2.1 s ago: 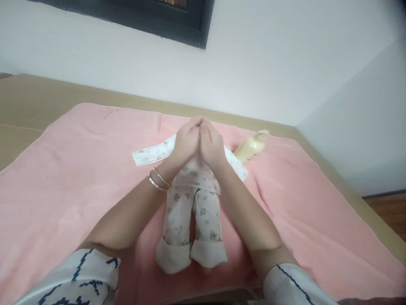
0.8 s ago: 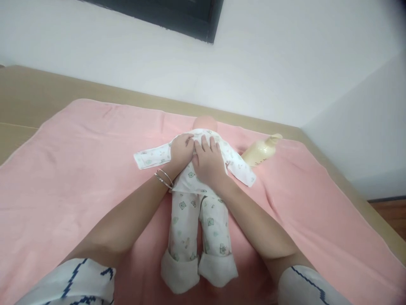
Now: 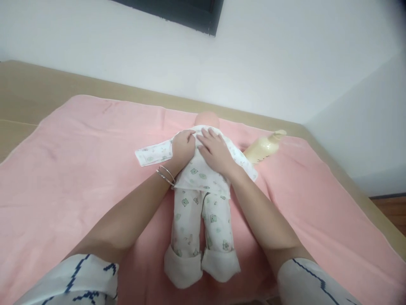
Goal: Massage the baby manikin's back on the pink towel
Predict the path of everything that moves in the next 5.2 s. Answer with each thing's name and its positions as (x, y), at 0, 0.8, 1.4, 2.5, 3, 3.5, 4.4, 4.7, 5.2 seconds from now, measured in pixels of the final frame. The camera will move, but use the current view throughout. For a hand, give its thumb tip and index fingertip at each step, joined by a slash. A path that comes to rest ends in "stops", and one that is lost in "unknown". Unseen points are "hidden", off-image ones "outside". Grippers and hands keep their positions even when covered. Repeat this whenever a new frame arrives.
left hand: (189, 137)/(196, 133) (190, 137)/(196, 133) (190, 137)/(196, 133) (200, 142)/(201, 148) (200, 139)/(200, 146) (200, 141)/(201, 147) (201, 144)/(201, 152) (199, 135)/(201, 140) (198, 135)/(201, 137)
right hand: (200, 146)/(195, 136) (203, 142)/(202, 131) (196, 153)/(193, 140) (209, 140)/(213, 137) (209, 141)/(211, 141) (208, 142)/(213, 140) (212, 139)/(215, 139) (211, 147)/(216, 142) (212, 139)/(215, 136)

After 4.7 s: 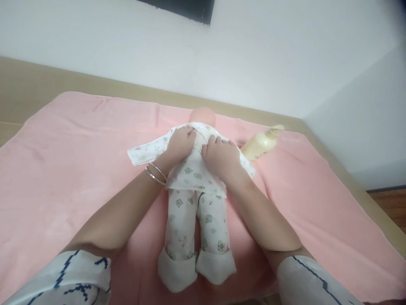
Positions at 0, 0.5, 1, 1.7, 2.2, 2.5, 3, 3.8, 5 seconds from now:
left hand: (194, 132)/(197, 138) (193, 132)/(197, 134) (194, 134)/(191, 136) (196, 135)/(195, 141) (198, 148)/(196, 151) (199, 150)/(198, 154) (197, 135)/(194, 137) (198, 141)/(194, 145) (197, 150)/(198, 145)
right hand: (206, 145)/(212, 140) (208, 136)/(211, 133) (207, 136)/(210, 130) (203, 144)/(209, 146) (204, 137)/(207, 140) (205, 137)/(208, 138) (204, 142)/(209, 145) (204, 137)/(205, 137) (205, 140)/(205, 146)

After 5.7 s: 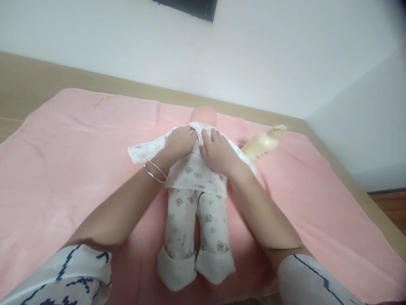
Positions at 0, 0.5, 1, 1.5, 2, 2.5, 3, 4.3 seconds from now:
baby manikin in white patterned pajamas: (197, 173) (198, 172) (199, 172) (199, 172) (199, 172) (200, 172) (200, 172) (206, 174)
left hand: (193, 131)/(194, 139) (198, 133)/(195, 133) (196, 132)/(196, 131) (196, 132)/(196, 129) (195, 132)/(196, 129) (195, 133)/(196, 129) (196, 132)/(196, 129) (267, 106)/(289, 118)
right hand: (202, 146)/(203, 130) (205, 138)/(207, 127) (211, 132)/(206, 124) (204, 134)/(203, 125) (205, 135)/(209, 123) (209, 136)/(203, 128) (206, 131)/(200, 126) (267, 104)/(252, 119)

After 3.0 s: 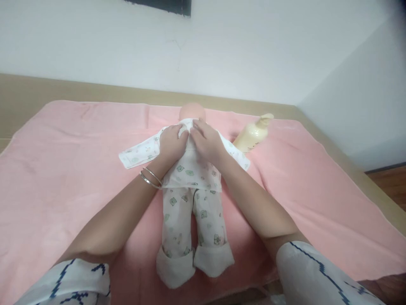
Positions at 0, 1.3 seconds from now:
left hand: (185, 131)/(186, 127) (249, 97)/(273, 106)
right hand: (194, 129)/(188, 125) (251, 95)/(239, 111)

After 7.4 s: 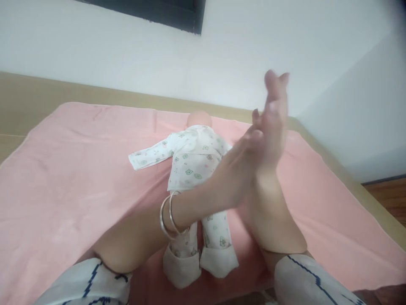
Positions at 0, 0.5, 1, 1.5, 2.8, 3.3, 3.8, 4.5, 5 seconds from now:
left hand: (257, 127)/(287, 130) (187, 130)/(190, 120) (189, 138)/(194, 133) (186, 140)/(191, 134) (187, 140)/(192, 133) (187, 140)/(190, 132) (195, 140)/(193, 135) (190, 137)/(192, 135) (200, 151)/(200, 142)

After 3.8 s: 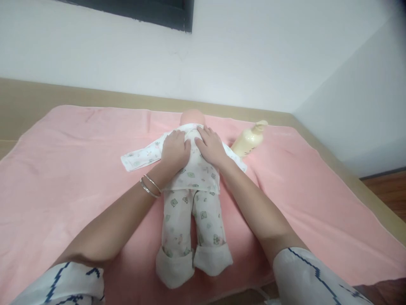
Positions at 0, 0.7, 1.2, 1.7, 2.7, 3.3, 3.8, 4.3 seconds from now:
left hand: (187, 140)/(186, 134) (183, 137)/(185, 135) (193, 150)/(193, 141) (188, 140)/(189, 135) (188, 143)/(189, 140) (188, 146)/(192, 149) (188, 140)/(186, 133) (189, 145)/(192, 152)
right hand: (197, 138)/(198, 127) (187, 150)/(188, 136) (197, 137)/(200, 130) (194, 148)/(201, 143) (195, 142)/(197, 131) (195, 141)/(197, 135) (194, 143)/(196, 142) (198, 137)/(198, 134)

